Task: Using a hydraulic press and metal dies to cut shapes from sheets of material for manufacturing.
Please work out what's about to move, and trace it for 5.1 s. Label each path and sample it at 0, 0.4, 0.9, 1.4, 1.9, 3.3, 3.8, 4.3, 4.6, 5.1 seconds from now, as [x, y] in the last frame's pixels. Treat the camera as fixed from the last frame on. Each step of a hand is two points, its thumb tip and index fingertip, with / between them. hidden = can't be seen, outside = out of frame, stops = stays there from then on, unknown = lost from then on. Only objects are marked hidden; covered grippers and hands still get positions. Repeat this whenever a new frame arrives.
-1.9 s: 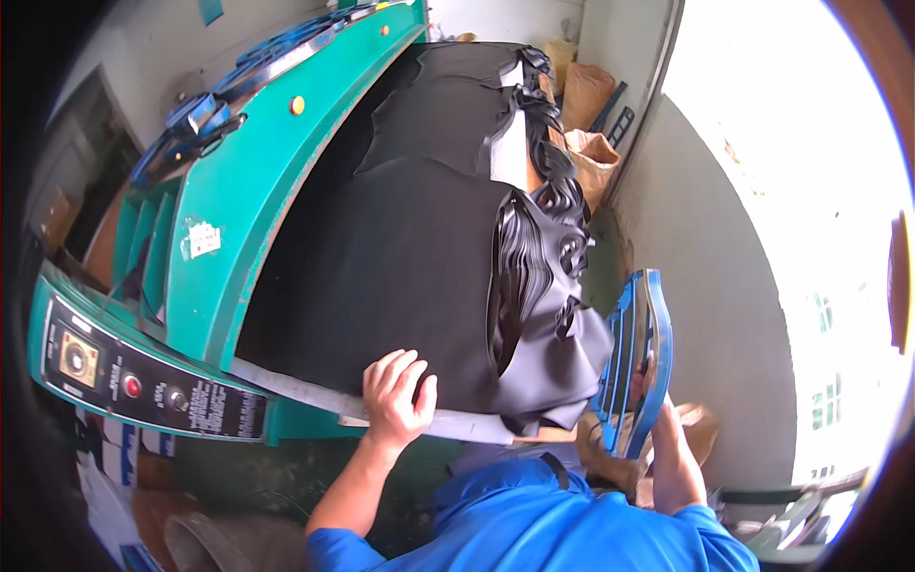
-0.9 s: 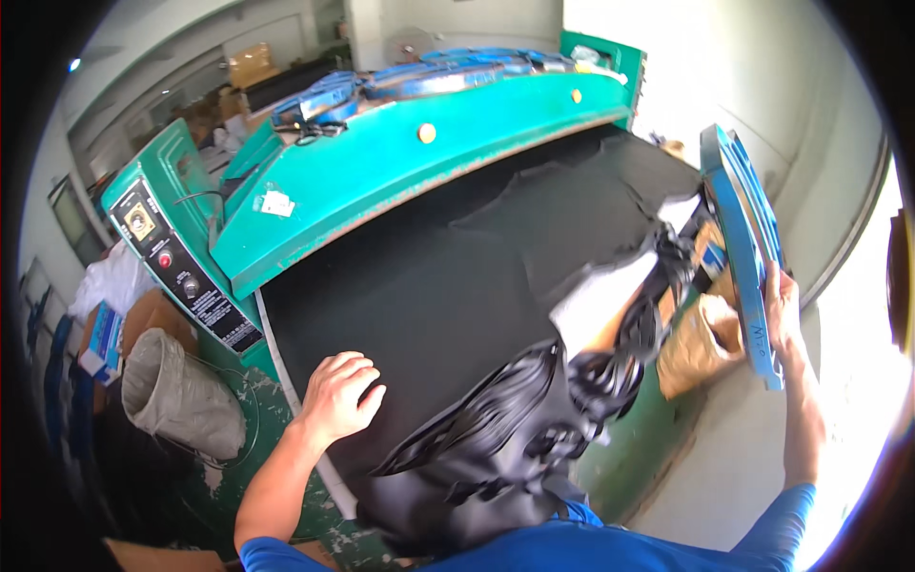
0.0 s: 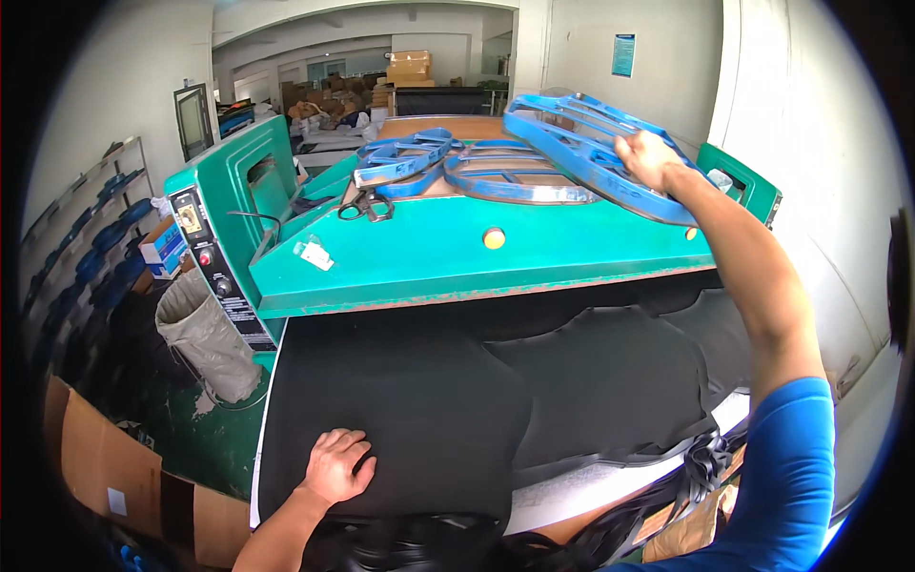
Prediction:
large blue cutting die with crossbars: [600, 154] [559, 151] [555, 164] [626, 182] stops
small boat-shaped blue cutting die: [405, 154] [405, 154] [405, 154] [405, 154] [405, 154] [425, 176] [438, 163] [458, 143] [447, 398] [431, 435]
left hand: [371, 461]/[368, 449] [367, 460]/[364, 446] [369, 465]/[365, 452] [358, 463]/[356, 447] [465, 458]/[463, 440] [418, 512]/[408, 494] [385, 513]/[378, 491] [386, 504]/[379, 484] [312, 467]/[297, 443] [390, 499]/[365, 453]
right hand: [615, 142]/[628, 163] [562, 135]/[577, 145] [562, 148]/[578, 159] [602, 147]/[611, 150] [732, 365]/[737, 362] [466, 178]/[453, 174] unknown

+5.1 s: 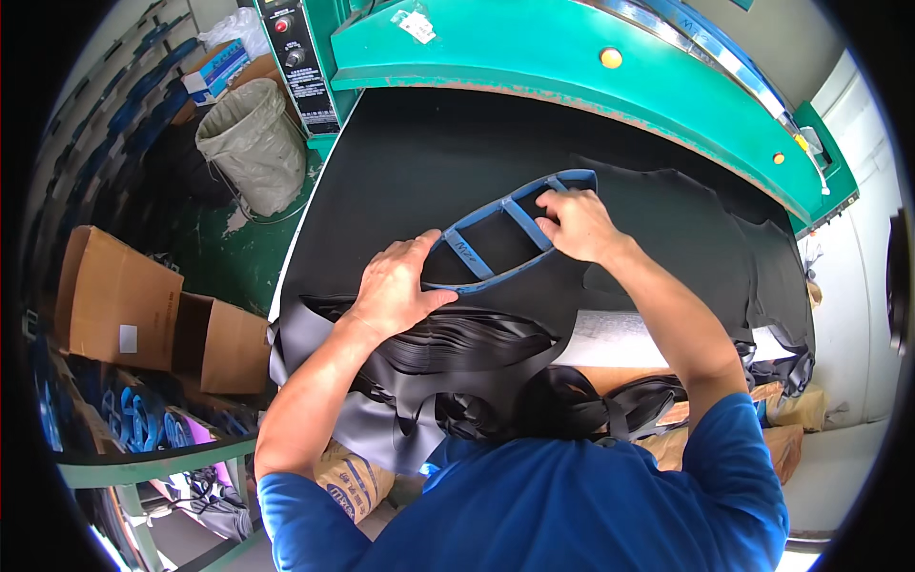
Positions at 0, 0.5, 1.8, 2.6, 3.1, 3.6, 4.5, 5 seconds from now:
small boat-shaped blue cutting die: [508, 233] [464, 256] [463, 263] stops
sliding press table stacked with black sheets: [615, 257] [615, 257] [615, 257] [610, 277] [622, 270] [645, 284] [669, 328] [685, 354]
left hand: [448, 294]/[436, 234] [360, 278]/[362, 221] [349, 284]/[346, 219] [638, 408]/[642, 400] [631, 413]/[635, 405] [638, 394]/[630, 396] [634, 391]/[625, 382] [695, 239]/[676, 235]
right hand: [541, 217]/[544, 205] [468, 270]/[478, 266] [592, 263]/[588, 242] [754, 390]/[750, 384] [751, 399]/[747, 392] [744, 396]/[740, 392] [739, 413]/[737, 409] [819, 334]/[810, 335]

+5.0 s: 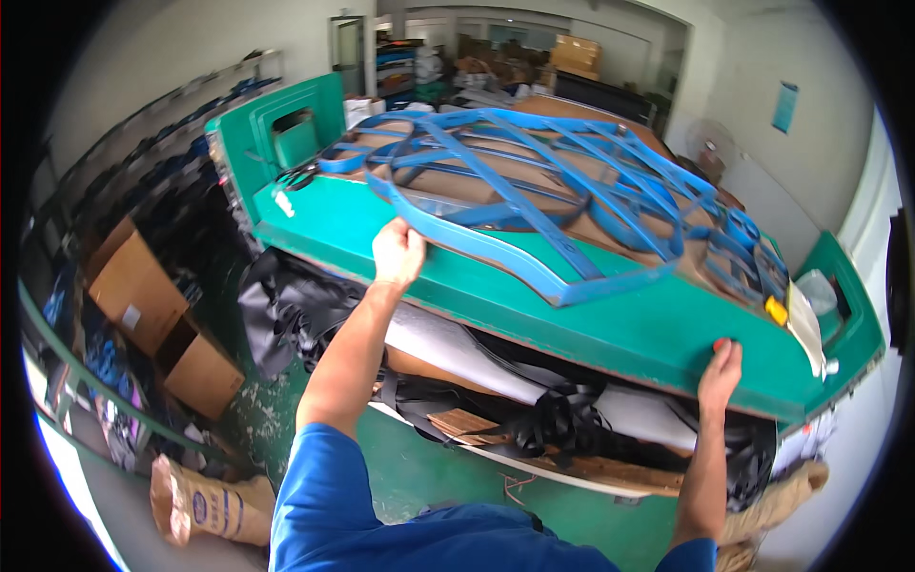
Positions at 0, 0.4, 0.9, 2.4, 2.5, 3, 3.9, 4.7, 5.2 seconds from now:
large blue cutting die with crossbars: [536, 193] [536, 193] [536, 193] [536, 193] [536, 193] [539, 193] [531, 373] [669, 519] [676, 498]
sliding press table stacked with black sheets: [515, 365] [515, 365] [502, 372] [496, 397] [491, 402] [472, 447] [478, 456] stops
left hand: [420, 223]/[419, 229] [444, 323]/[436, 329] [459, 390]/[446, 392] [426, 476]/[411, 468] [422, 481]/[406, 474] [375, 540]/[366, 536] [404, 458]/[363, 386] [567, 510]/[556, 459] [567, 488]/[563, 443]
right hand: [727, 342]/[720, 351] [674, 411]/[670, 425] [632, 445]/[632, 459] [619, 505]/[616, 508] [637, 486]/[634, 489] [605, 191]/[620, 201] [646, 379]/[670, 393] [654, 552]/[655, 557] [650, 541]/[659, 543]

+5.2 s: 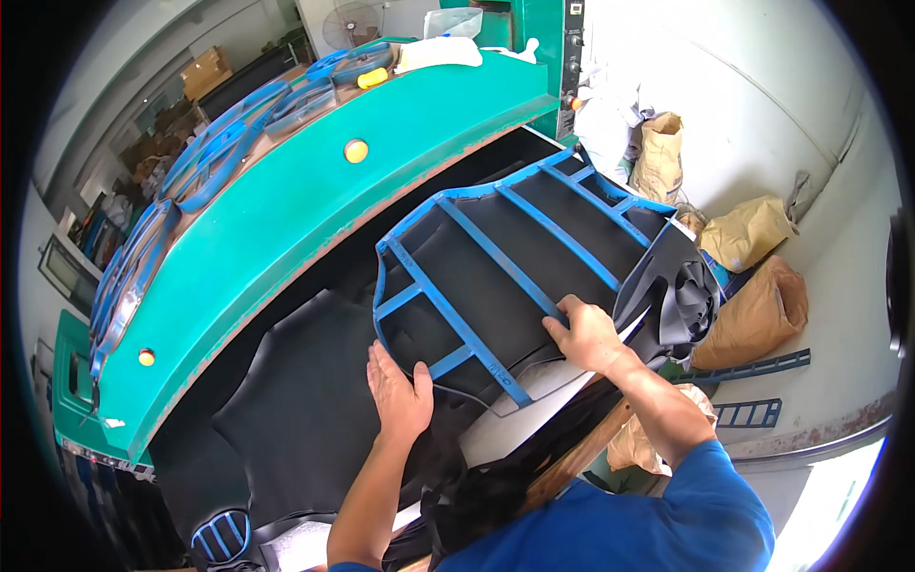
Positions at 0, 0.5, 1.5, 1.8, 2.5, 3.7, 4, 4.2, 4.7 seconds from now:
large blue cutting die with crossbars: [508, 272] [503, 274] [356, 539] [224, 344] [532, 283] [491, 273] [496, 256] [514, 252] [487, 265]
right hand: [547, 320]/[563, 311] [519, 271]/[525, 285] [603, 221]/[639, 141] [546, 319]/[578, 196] [551, 322]/[569, 318] [544, 260]/[548, 255] [537, 271]/[546, 264] [539, 270]/[549, 265] [537, 257]/[541, 249]

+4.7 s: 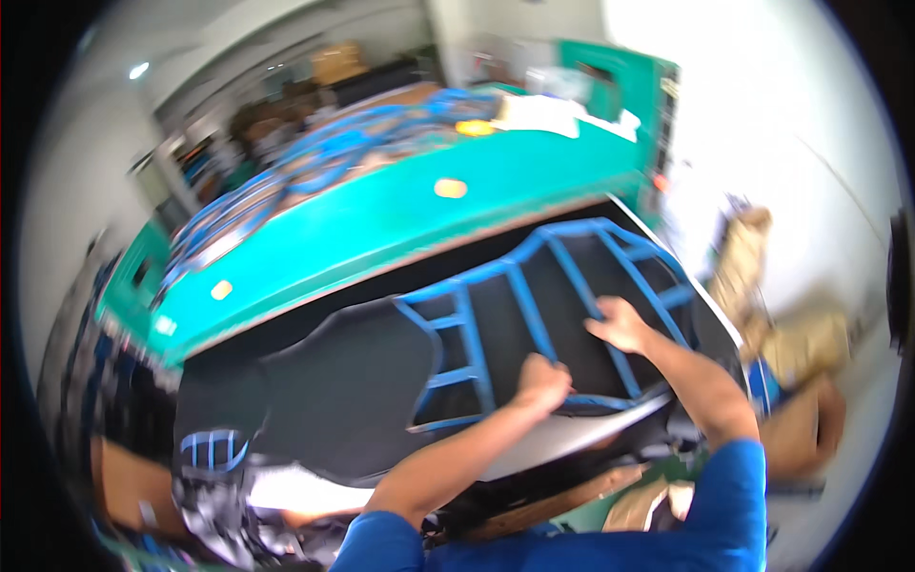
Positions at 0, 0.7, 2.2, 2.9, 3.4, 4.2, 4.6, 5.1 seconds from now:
large blue cutting die with crossbars: [536, 322] [368, 186] [281, 182] stops
small boat-shaped blue cutting die: [213, 449] [213, 449] [213, 449] [219, 448] [209, 448] [224, 446] [171, 415] [190, 401]
left hand: [559, 366]/[556, 374] [352, 278]/[347, 280] [192, 257]/[190, 249] [225, 452]/[215, 450] [222, 451]/[219, 454] [202, 465]/[178, 436] [202, 468]/[182, 437] [187, 444]/[171, 421]
right hand: [587, 327]/[594, 322] [430, 284]/[446, 228] [268, 151]/[280, 132] [278, 457]/[275, 454] [242, 456]/[236, 446] [227, 446]/[241, 434] [179, 413]/[184, 401] [203, 399]/[196, 399]

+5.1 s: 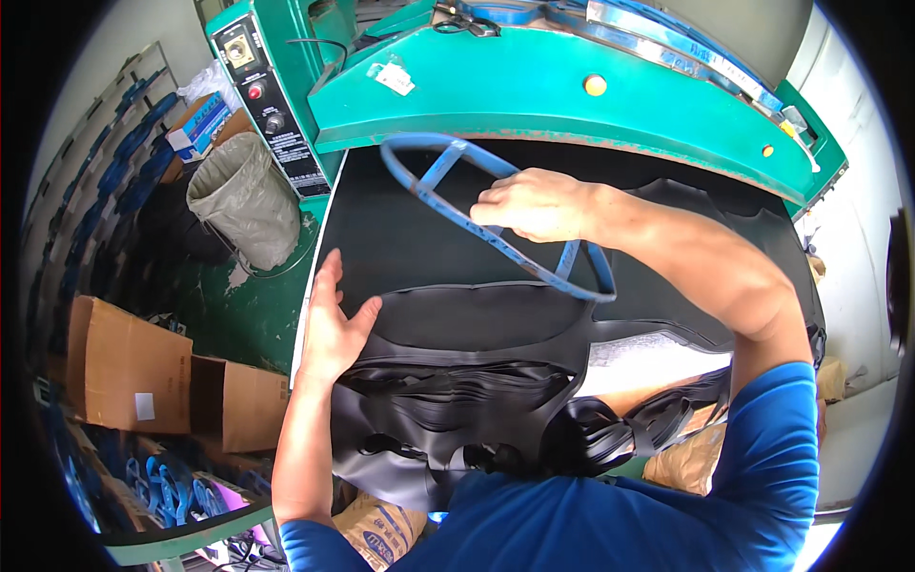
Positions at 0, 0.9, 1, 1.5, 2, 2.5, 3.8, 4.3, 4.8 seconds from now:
small boat-shaped blue cutting die: [497, 217] [497, 247] [497, 249] [501, 247] [503, 247] [526, 251] [526, 251] hidden hidden
sliding press table stacked with black sheets: [636, 279] [636, 279] [636, 279] [636, 279] [636, 279] [621, 279] [649, 298] [669, 318] [711, 324]
left hand: [375, 301]/[333, 254] [406, 286]/[373, 253] [405, 285]/[374, 253] [409, 280]/[383, 249] [399, 275]/[369, 238] [620, 430]/[625, 419] [605, 391]/[598, 392] [605, 384]/[598, 383] [637, 231]/[632, 238]
right hand: [507, 220]/[490, 217] [593, 244]/[588, 243] [593, 244]/[589, 242] [600, 237]/[597, 234] [608, 232]/[606, 229] [754, 383]/[752, 384] [734, 378]/[732, 377] [741, 373]/[737, 374] [814, 274]/[808, 278]

